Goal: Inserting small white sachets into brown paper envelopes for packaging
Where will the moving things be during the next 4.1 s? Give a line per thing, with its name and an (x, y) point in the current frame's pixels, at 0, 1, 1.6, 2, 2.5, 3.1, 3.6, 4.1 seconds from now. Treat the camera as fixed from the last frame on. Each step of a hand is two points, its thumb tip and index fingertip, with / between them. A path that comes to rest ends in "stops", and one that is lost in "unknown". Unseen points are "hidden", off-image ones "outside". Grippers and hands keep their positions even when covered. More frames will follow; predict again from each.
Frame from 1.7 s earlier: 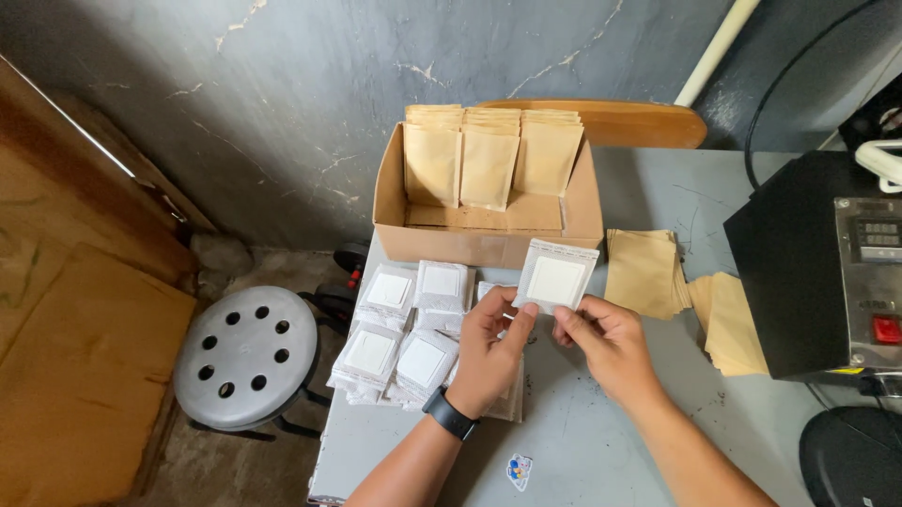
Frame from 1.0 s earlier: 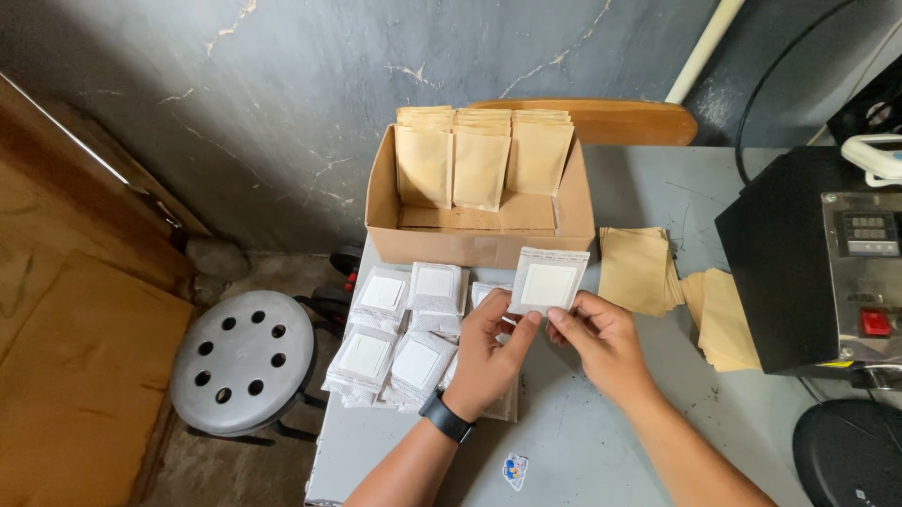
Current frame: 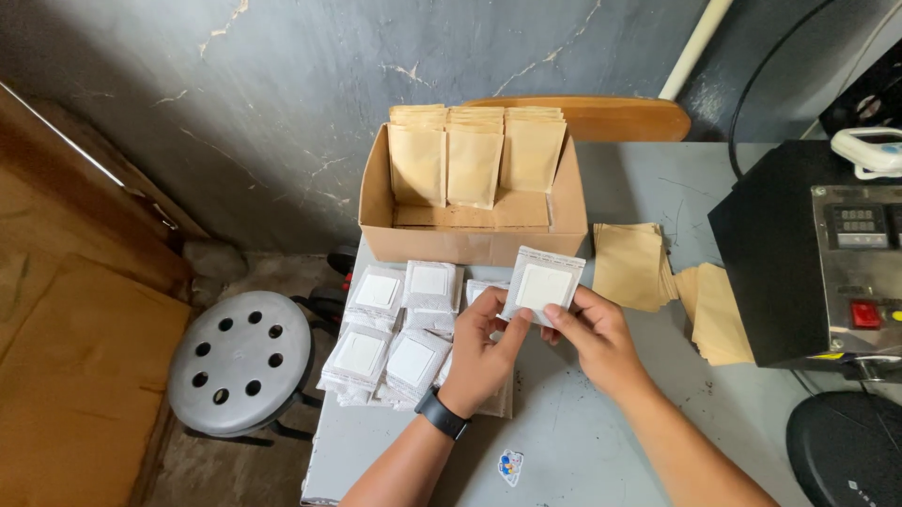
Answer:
small white sachet: (543, 286) (554, 294) (552, 295) (543, 303) (530, 314) (539, 298) (538, 290) (539, 284)
left hand: (532, 310)/(531, 312) (519, 308)/(517, 309) (513, 303)/(513, 307) (515, 305)/(511, 310) (507, 299)/(507, 307) (530, 302)/(527, 296) (529, 306)/(528, 292) (524, 301)/(522, 284)
right hand: (548, 306)/(543, 316) (549, 307)/(546, 318) (546, 309)/(544, 324) (535, 315)/(533, 328) (524, 327)/(525, 338) (531, 311)/(532, 325) (532, 315)/(530, 330) (536, 316)/(535, 340)

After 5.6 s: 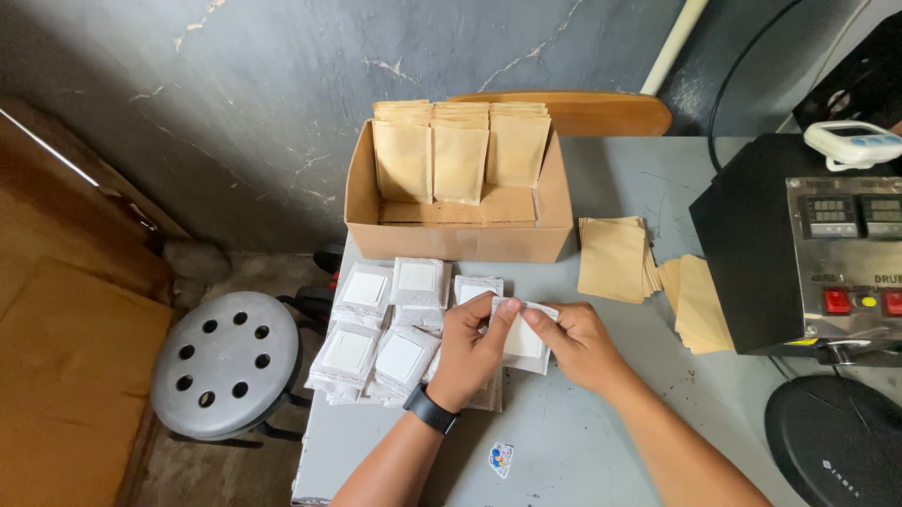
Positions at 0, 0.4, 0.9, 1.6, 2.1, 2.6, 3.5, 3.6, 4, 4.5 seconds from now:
small white sachet: (523, 335) (526, 324) (536, 312) (527, 311) (534, 326) (553, 322) (578, 385) stops
brown paper envelope: (612, 259) (612, 259) (612, 259) (612, 259) (612, 259) (612, 259) (612, 259) (616, 261) (597, 296) (538, 380)
left hand: (510, 301)/(512, 330) (517, 307)/(515, 324) (532, 319)/(523, 320) (535, 299)/(530, 310) (504, 294)/(506, 330) (526, 312)/(517, 344) (518, 305)/(515, 315) (518, 306)/(515, 316) (560, 351)/(531, 284) (560, 406)/(550, 316)
right hand: (529, 311)/(548, 352) (541, 300)/(548, 342) (550, 294)/(550, 312) (541, 295)/(543, 316) (534, 299)/(554, 337) (557, 282)/(556, 314) (615, 300)/(609, 295) (625, 297)/(615, 292) (606, 308)/(605, 303) (528, 374)/(534, 375)

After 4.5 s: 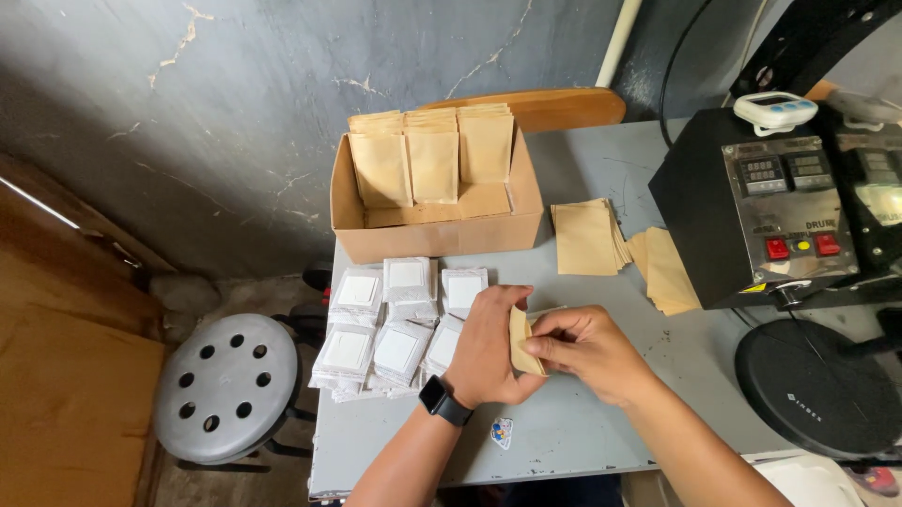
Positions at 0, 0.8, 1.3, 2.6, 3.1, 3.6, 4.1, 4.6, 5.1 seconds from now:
brown paper envelope: (524, 342) (524, 339) (524, 339) (535, 339) (541, 336) (549, 333) (541, 336) (520, 300) (465, 305)
left hand: (549, 368)/(531, 289) (544, 353)/(533, 288) (546, 356)/(535, 289) (545, 349)/(543, 289) (538, 361)/(536, 284) (537, 359)/(539, 285) (519, 346)/(530, 284) (491, 316)/(458, 240) (461, 279)/(448, 249)
right hand: (517, 344)/(522, 345) (538, 345)/(542, 343) (534, 357)/(535, 348) (548, 343)/(551, 340) (560, 344)/(546, 334) (587, 340)/(548, 358) (559, 351)/(545, 370) (559, 326)/(537, 327) (515, 324)/(517, 329)

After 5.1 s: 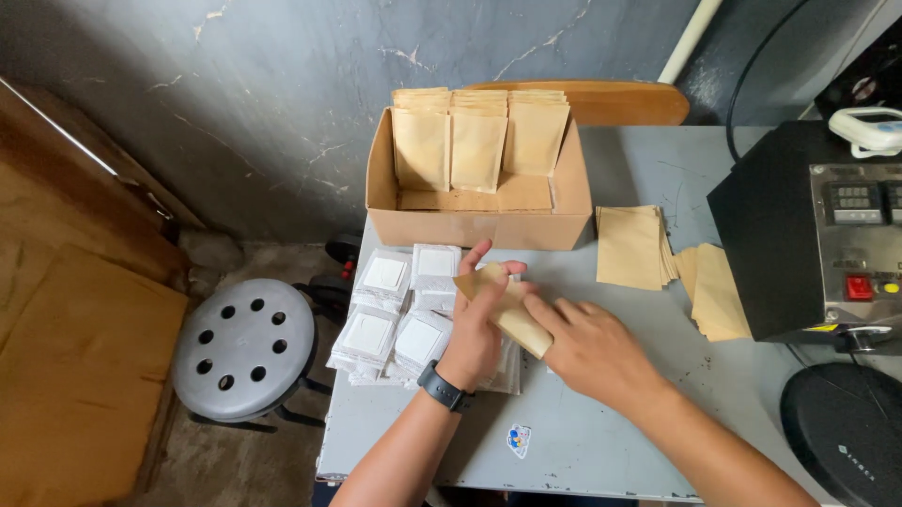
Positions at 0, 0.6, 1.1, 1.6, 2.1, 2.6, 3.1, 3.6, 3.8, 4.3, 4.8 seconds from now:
small white sachet: (577, 346) (577, 346) (577, 346) (577, 346) (572, 346) (575, 354) (563, 382) (549, 381) (562, 368) (551, 332) (536, 336)
brown paper envelope: (505, 308) (493, 310) (501, 317) (494, 317) (481, 310) (482, 309) (481, 306) (483, 308) (477, 303) (468, 299) (469, 301)
left hand: (501, 279)/(487, 244) (475, 279)/(475, 250) (490, 288)/(497, 258) (487, 276)/(487, 256) (463, 269)/(470, 249) (466, 269)/(472, 248) (459, 267)/(462, 251) (464, 268)/(468, 251) (455, 268)/(458, 249) (444, 268)/(442, 247) (442, 266)/(446, 258)
right hand: (551, 332)/(552, 338) (506, 379)/(503, 340) (505, 370)/(505, 352) (499, 377)/(509, 366) (573, 359)/(605, 313) (574, 369)/(589, 318) (567, 372)/(562, 373) (560, 370)/(548, 363) (565, 368)/(561, 343) (569, 331)/(555, 310) (542, 341)/(545, 329)

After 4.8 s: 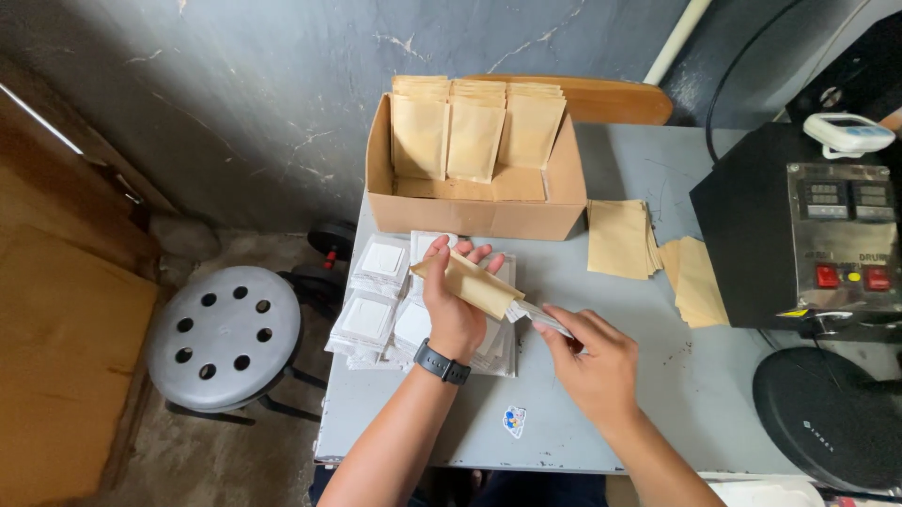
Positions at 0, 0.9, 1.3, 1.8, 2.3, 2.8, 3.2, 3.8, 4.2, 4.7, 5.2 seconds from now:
small white sachet: (537, 317) (511, 314) (509, 319) hidden hidden hidden hidden (513, 336) (515, 318) (511, 330) (500, 331)
right hand: (541, 323)/(545, 311) (515, 316)/(513, 315) (508, 330)/(511, 322) (511, 320)/(515, 318) (507, 332)/(508, 319) (512, 324)/(508, 316) (514, 328)/(508, 309) (517, 346)/(507, 323) (521, 328)/(522, 326) (516, 337)/(524, 324) (520, 333)/(516, 325)

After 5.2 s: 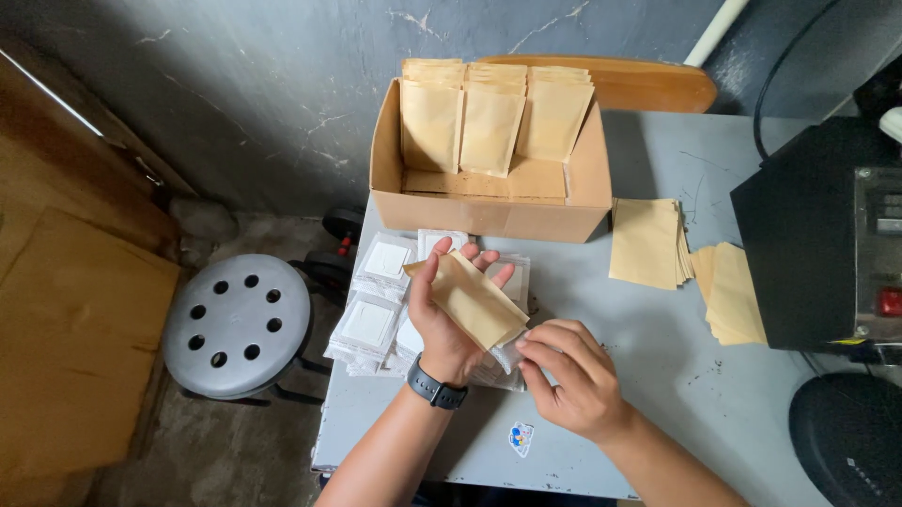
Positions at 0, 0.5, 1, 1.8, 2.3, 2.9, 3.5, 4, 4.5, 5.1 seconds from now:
brown paper envelope: (471, 300) (483, 303) (504, 316) (548, 316) (551, 245) (574, 279) (560, 299) (560, 310) (555, 297) (537, 292)
left hand: (436, 257)/(446, 246) (463, 272)/(473, 246) (491, 284)/(499, 251) (512, 310)/(519, 259) (533, 272)/(521, 262) (575, 308)/(568, 298) (574, 293)/(564, 300) (574, 293)/(564, 301) (569, 284)/(559, 293) (524, 275)/(524, 293)
right hand: (526, 356)/(523, 346) (534, 347)/(535, 346) (547, 329)/(536, 330) (546, 312)/(554, 309) (600, 285)/(583, 264) (588, 283)/(585, 274) (569, 291)/(564, 296) (571, 291)/(563, 297) (573, 292)/(559, 296) (538, 323)/(551, 348)

